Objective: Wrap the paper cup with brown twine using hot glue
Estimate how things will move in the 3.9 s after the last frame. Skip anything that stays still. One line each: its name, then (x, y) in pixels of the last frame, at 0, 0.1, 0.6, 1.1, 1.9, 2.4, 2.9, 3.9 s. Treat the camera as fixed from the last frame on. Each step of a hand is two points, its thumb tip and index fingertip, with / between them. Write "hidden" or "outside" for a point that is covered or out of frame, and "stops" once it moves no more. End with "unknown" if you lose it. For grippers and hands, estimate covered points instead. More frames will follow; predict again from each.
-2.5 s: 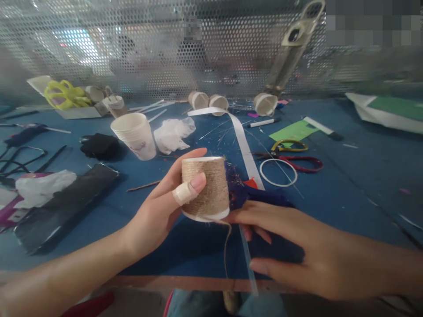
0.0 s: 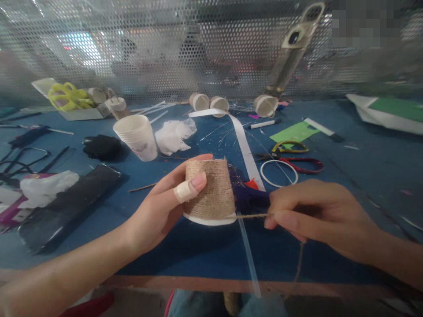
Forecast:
twine-wrapped paper cup: (210, 192) (211, 192) (218, 195) (224, 201) (203, 195) (201, 196) (197, 191) (198, 182)
blue hot glue gun: (246, 195) (246, 195) (246, 195) (246, 195) (246, 195) (248, 190) (264, 156) (317, 219)
brown twine strand: (258, 216) (258, 215) (259, 215) (260, 220) (223, 244) stops
left hand: (209, 170)/(214, 159) (210, 171)/(214, 160) (212, 169)/(215, 157) (207, 178)/(220, 158) (201, 170)/(210, 159) (194, 166)/(212, 160) (185, 154)/(203, 155) (189, 153)/(205, 154)
right hand: (269, 211)/(268, 234) (268, 212)/(269, 235) (264, 207)/(270, 230) (259, 212)/(285, 238) (260, 195)/(250, 194) (268, 199)/(252, 184) (267, 170)/(266, 154) (275, 222)/(300, 225)

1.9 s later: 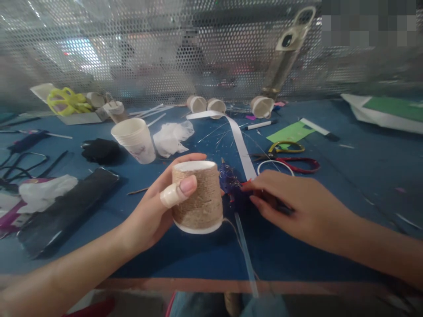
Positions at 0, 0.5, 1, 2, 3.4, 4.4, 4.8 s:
twine-wrapped paper cup: (198, 196) (195, 198) (192, 193) (193, 184) (196, 189) (194, 186) (192, 185)
blue hot glue gun: (241, 194) (244, 190) (259, 157) (307, 218) (303, 235) (301, 232) (299, 227)
left hand: (194, 172)/(204, 161) (187, 168)/(206, 162) (179, 157)/(198, 157) (183, 156)/(200, 156) (200, 166)/(194, 163) (199, 164)/(193, 158) (201, 164)/(193, 153)
right hand: (255, 196)/(245, 195) (264, 199)/(248, 184) (262, 171)/(261, 155) (269, 221)/(292, 224) (267, 219)/(288, 224) (268, 216)/(285, 222) (265, 218)/(286, 220)

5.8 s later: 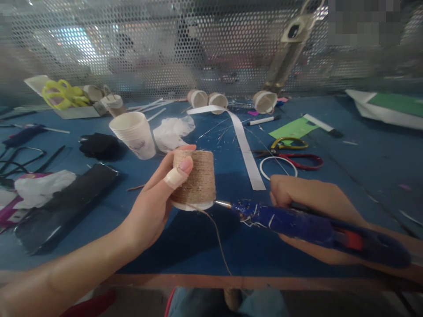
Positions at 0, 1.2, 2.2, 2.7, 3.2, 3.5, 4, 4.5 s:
twine-wrapped paper cup: (194, 180) (194, 179) (196, 184) (191, 184) (205, 185) (207, 188) (210, 190) (216, 191)
blue hot glue gun: (311, 228) (305, 220) (241, 177) stops
brown twine strand: (219, 237) (219, 237) (219, 237) (228, 220) (238, 212) (238, 221) (242, 213) (246, 210)
left hand: (192, 153)/(196, 149) (190, 149)/(196, 148) (194, 158)/(198, 150) (191, 160)/(191, 148) (205, 161)/(203, 152) (217, 161)/(206, 155) (217, 163)/(207, 156) (215, 165)/(211, 155)
right hand: (272, 213)/(293, 217) (271, 212)/(294, 214) (234, 238)/(217, 221) (230, 219)/(237, 240) (244, 210)/(249, 222) (242, 221)/(251, 230) (242, 209)/(251, 223) (244, 205)/(259, 221)

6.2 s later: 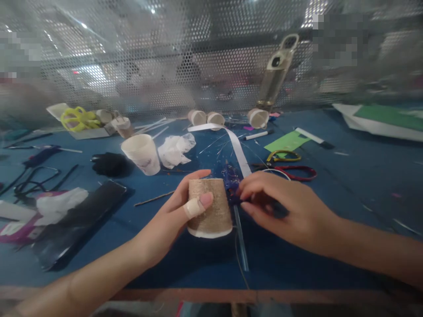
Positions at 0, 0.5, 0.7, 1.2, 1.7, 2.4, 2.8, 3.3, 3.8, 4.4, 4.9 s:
twine-wrapped paper cup: (209, 208) (198, 195) (202, 194) (202, 194) (201, 194) (202, 197) (199, 194) (202, 195) (199, 193) (203, 197) (201, 194)
blue hot glue gun: (236, 189) (245, 189) (257, 177) (305, 217) (300, 230) (299, 240) (297, 235) (296, 236) (295, 231) (297, 240) (297, 233)
left hand: (216, 186)/(208, 174) (196, 176)/(203, 173) (203, 172)/(207, 179) (200, 173)/(209, 178) (199, 173)/(208, 177) (204, 176)/(202, 173) (200, 175)/(201, 171) (203, 178)/(201, 171) (196, 171)/(200, 170) (202, 177)/(202, 172) (198, 173)/(202, 171)
right hand: (244, 204)/(242, 202) (260, 191)/(248, 186) (260, 184)/(258, 175) (267, 217)/(287, 224) (268, 223)/(285, 227) (272, 225)/(289, 231) (270, 219)/(288, 227) (271, 224)/(287, 229) (270, 218)/(287, 225) (269, 228)/(287, 229) (270, 222)/(289, 226)

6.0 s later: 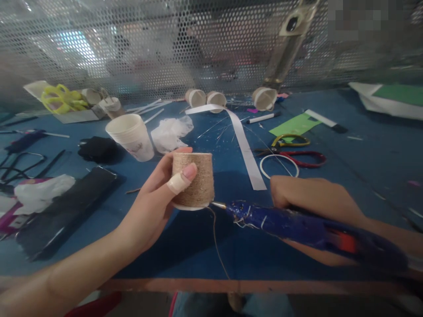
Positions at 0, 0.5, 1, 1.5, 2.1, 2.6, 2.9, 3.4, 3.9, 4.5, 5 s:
twine-wrapped paper cup: (194, 180) (189, 178) (182, 176) (187, 184) (192, 185) (194, 188) (196, 189) (199, 191) (202, 192) (206, 192) (209, 192)
blue hot glue gun: (307, 230) (298, 225) (260, 195) (237, 177) stops
brown twine strand: (215, 240) (215, 240) (215, 240) (215, 240) (225, 217) (225, 217) (227, 218) (232, 214) (234, 214) (236, 213) (237, 215)
left hand: (199, 161)/(194, 153) (192, 156)/(191, 151) (177, 149)/(187, 147) (185, 157)/(189, 148) (195, 164)/(190, 149) (202, 170)/(192, 155) (201, 173)/(195, 161) (204, 170)/(200, 164) (209, 169)/(205, 163) (208, 169)/(208, 161) (204, 168)/(208, 160)
right hand: (274, 213)/(294, 221) (270, 208)/(281, 212) unknown

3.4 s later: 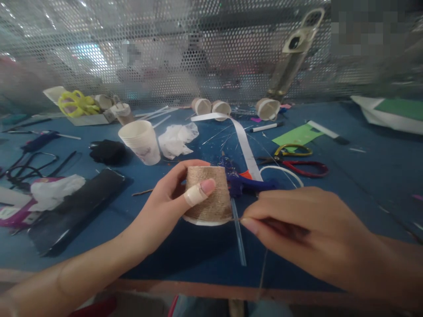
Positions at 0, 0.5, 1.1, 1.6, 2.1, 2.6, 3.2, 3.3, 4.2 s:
twine-wrapped paper cup: (208, 195) (211, 196) (215, 197) (217, 197) (218, 199) (212, 197) (204, 187) (203, 186) (199, 184)
blue hot glue gun: (241, 184) (241, 184) (241, 184) (241, 184) (241, 184) (241, 184) (241, 184) (239, 183) (315, 181)
brown twine strand: (237, 219) (238, 219) (241, 218) (242, 220) (241, 219) (232, 217) (239, 241) stops
left hand: (213, 177)/(209, 171) (219, 175)/(213, 170) (218, 175)/(216, 168) (214, 174)/(215, 167) (209, 176)/(220, 163) (222, 188)/(213, 161) (205, 171)/(204, 157) (204, 170)/(203, 157) (195, 165)/(207, 163)
right hand: (246, 217)/(253, 236) (242, 217)/(259, 241) (242, 214)/(260, 236) (244, 216)/(262, 237) (243, 216)/(263, 235) (234, 216)/(278, 235) (253, 179)/(253, 183) (252, 183)/(250, 179) (267, 184)/(282, 197)

